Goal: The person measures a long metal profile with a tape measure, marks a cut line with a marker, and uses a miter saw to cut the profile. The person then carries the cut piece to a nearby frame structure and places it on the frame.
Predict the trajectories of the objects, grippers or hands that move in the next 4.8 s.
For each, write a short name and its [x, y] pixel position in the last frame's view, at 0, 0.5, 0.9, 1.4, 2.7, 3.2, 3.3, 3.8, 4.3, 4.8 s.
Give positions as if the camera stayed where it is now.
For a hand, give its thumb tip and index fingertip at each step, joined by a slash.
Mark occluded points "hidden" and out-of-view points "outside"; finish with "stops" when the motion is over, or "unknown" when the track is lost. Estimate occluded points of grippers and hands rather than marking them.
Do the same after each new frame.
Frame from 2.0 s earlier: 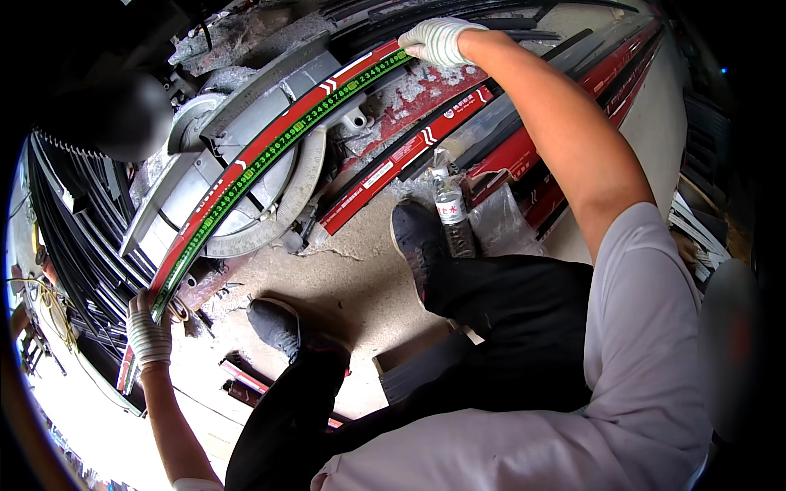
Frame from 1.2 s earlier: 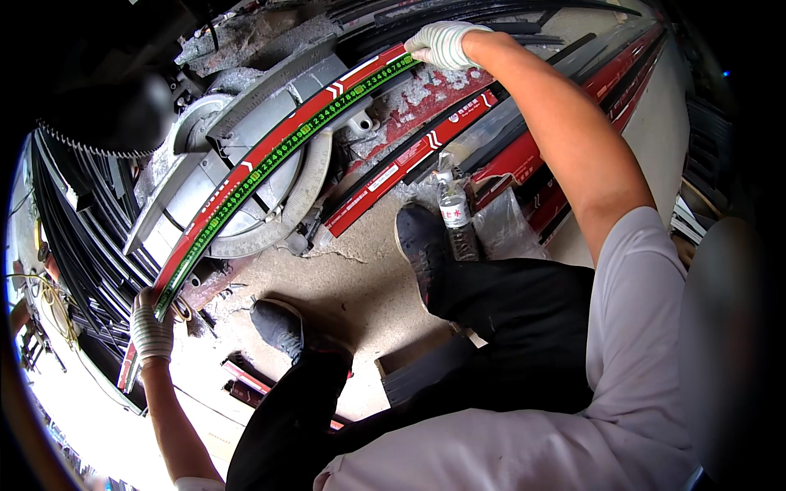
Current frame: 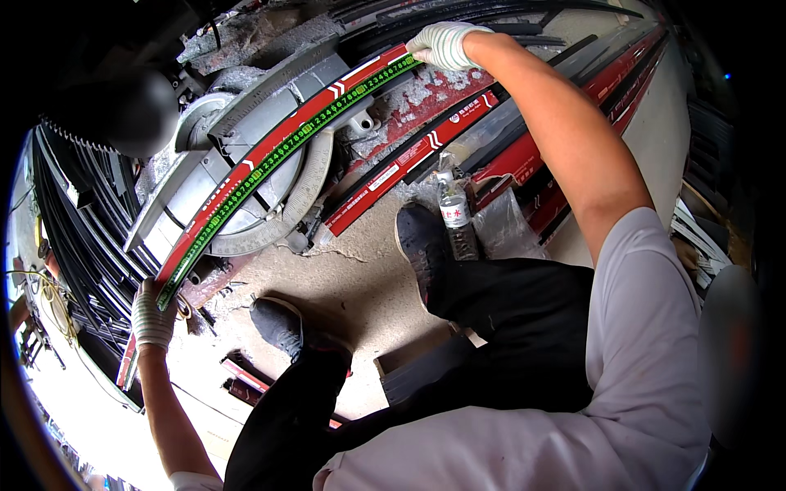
tape measure with green blade: [281, 151] [281, 151] [282, 148] [284, 149] [274, 157] [265, 169] [267, 168] [266, 169] [264, 172] [262, 175]
right hand: [419, 56]/[415, 51] [419, 55]/[417, 51] [417, 54]/[414, 49] [420, 55]/[417, 53] [421, 54]/[417, 49] [421, 55]/[421, 52] [423, 54]/[423, 52] [426, 51]/[424, 46] [429, 51]/[426, 43] [432, 50]/[429, 42]

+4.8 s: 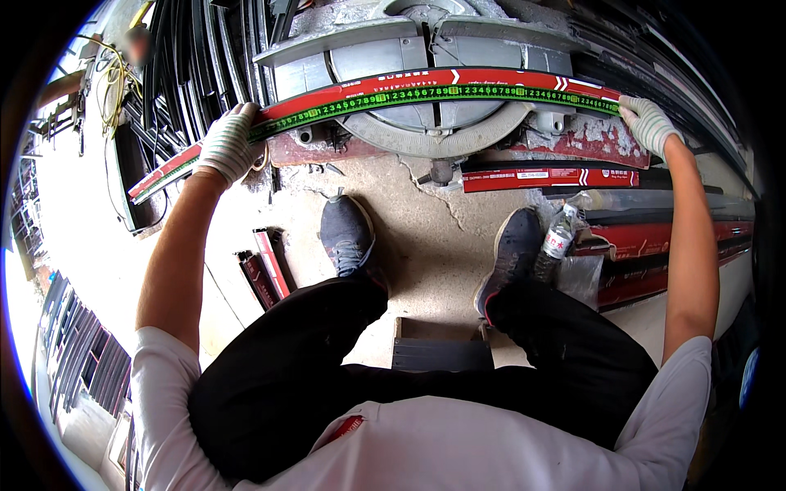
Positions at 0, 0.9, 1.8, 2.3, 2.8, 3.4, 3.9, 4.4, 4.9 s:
tape measure with green blade: [436, 93] [383, 96] [426, 90] stops
long black metal profile with red film: [411, 81] [398, 71] stops
second long black metal profile: [413, 87] [400, 78] stops
left hand: [257, 135]/[257, 111] [194, 267]/[179, 221] [303, 359]/[299, 306] stops
right hand: [621, 109]/[620, 100] [619, 111]/[617, 103] [610, 106]/[605, 100] stops

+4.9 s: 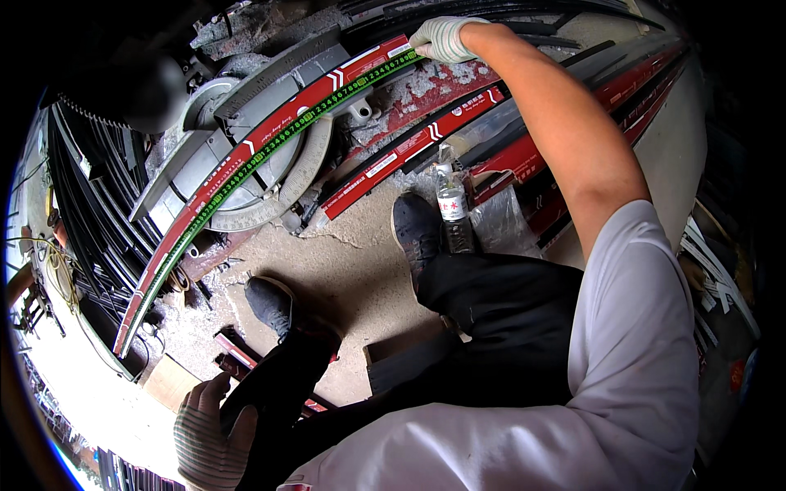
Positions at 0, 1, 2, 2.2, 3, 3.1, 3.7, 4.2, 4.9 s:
tape measure with green blade: [258, 158] [260, 157] [258, 158] [261, 157] [261, 157] [261, 157] [261, 156] [265, 154] [242, 181]
right hand: [420, 52]/[416, 50] [423, 49]/[418, 48] [421, 50]/[420, 49] [424, 50]/[420, 48] [425, 51]/[418, 47] [425, 50]/[418, 46] [424, 50]/[417, 45] [425, 50]/[418, 47] [431, 59]/[440, 59]

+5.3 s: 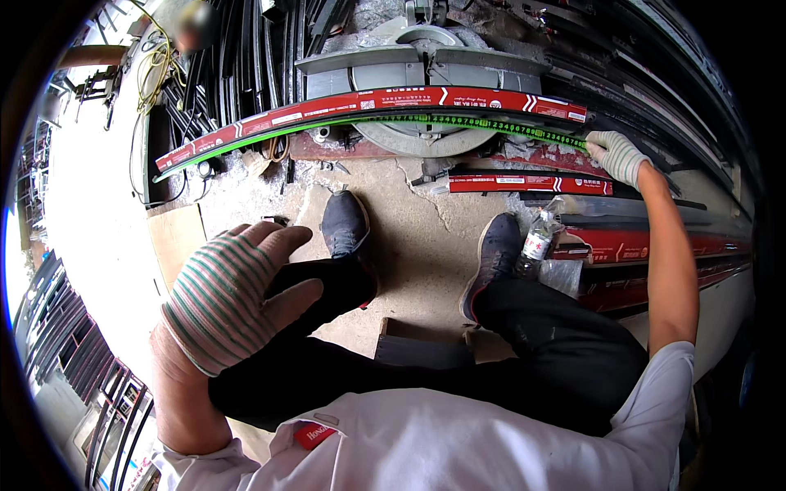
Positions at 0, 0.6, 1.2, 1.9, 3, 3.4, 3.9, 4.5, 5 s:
tape measure with green blade: [391, 118] [366, 180] [341, 205] [320, 204] [324, 208] [297, 206] [258, 169] [269, 131] [271, 184]
long black metal profile with red film: [388, 98] [388, 98] [388, 98] [388, 98] [388, 98] [388, 98] [388, 98] [365, 106] [368, 110]
second long black metal profile: [388, 110] [388, 110] [388, 110] [388, 110] [388, 110] [388, 110] [388, 110] [366, 114] [369, 121]
left hand: [302, 289]/[301, 236] [241, 298]/[233, 240] [297, 205]/[289, 179] [312, 206]/[302, 206] [299, 207]/[290, 210] [338, 209]/[332, 206] [326, 176]/[317, 159] [273, 138]/[266, 106] [265, 139]/[255, 106]
right hand: [587, 146]/[587, 147] [574, 182]/[578, 186] [553, 239]/[557, 243] [558, 256]/[545, 226] [538, 250]/[533, 223] [472, 221]/[467, 202] [453, 162]/[454, 156] [452, 116]/[455, 112] [440, 177]/[444, 173]

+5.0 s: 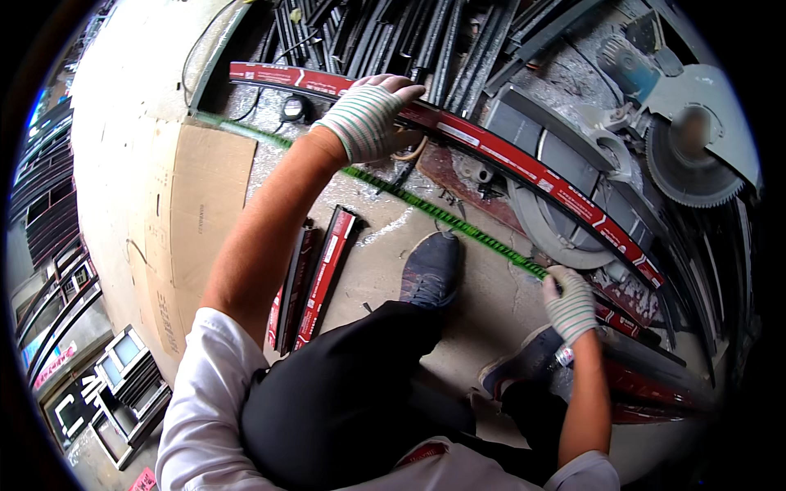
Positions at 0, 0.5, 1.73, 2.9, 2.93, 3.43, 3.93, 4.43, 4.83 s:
tape measure with green blade: [399, 194] [376, 219] [506, 292] stops
long black metal profile with red film: [479, 139] [491, 146] [535, 222] [615, 242] [617, 243] [613, 251] [601, 246] [595, 192] [546, 211]
second long black metal profile: [474, 150] [486, 157] [531, 232] [608, 254] [609, 255] [606, 261] [594, 256] [583, 200] [537, 223]
left hand: [413, 132]/[425, 87] [412, 117]/[426, 88] [490, 271]/[494, 233] [581, 302]/[584, 283] [584, 305]/[585, 285] [571, 306]/[575, 287] [549, 285]/[549, 269] [491, 318]/[494, 305] [437, 285]/[482, 172]
right hand: [550, 278]/[551, 272] [495, 290]/[499, 284] [651, 291]/[645, 288] [659, 338]/[658, 317] [659, 337]/[658, 316] [664, 321]/[653, 309] [666, 323]/[658, 310] [658, 319]/[650, 297] [644, 300]/[637, 277]

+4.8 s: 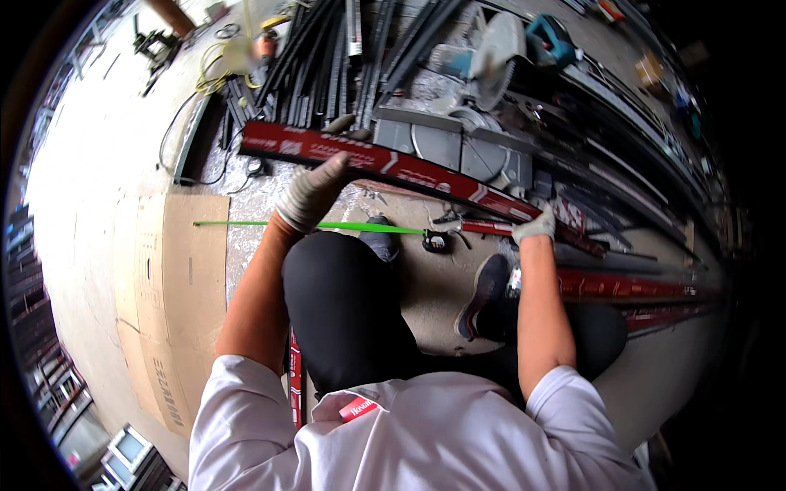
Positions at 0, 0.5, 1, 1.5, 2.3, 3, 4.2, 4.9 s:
long black metal profile with red film: [442, 182] [449, 199] [424, 198] [423, 189] [410, 181] [430, 153] [361, 127] [363, 144]
second long black metal profile: [440, 193] [447, 206] [424, 203] [473, 199] [535, 207] [587, 190] hidden hidden
left hand: [343, 153]/[353, 126] [347, 181]/[346, 164] [360, 198]/[351, 189] [341, 201]/[340, 190] [333, 174]/[339, 161] [293, 112]/[298, 94] [283, 127]/[290, 80] [271, 97]/[276, 103]
right hand: [546, 198]/[531, 188] [528, 204]/[526, 214] [547, 205]/[543, 213] [577, 215]/[572, 203] [630, 205]/[624, 195] [572, 110]/[585, 82] [471, 179]/[461, 143] [466, 189]/[469, 163]

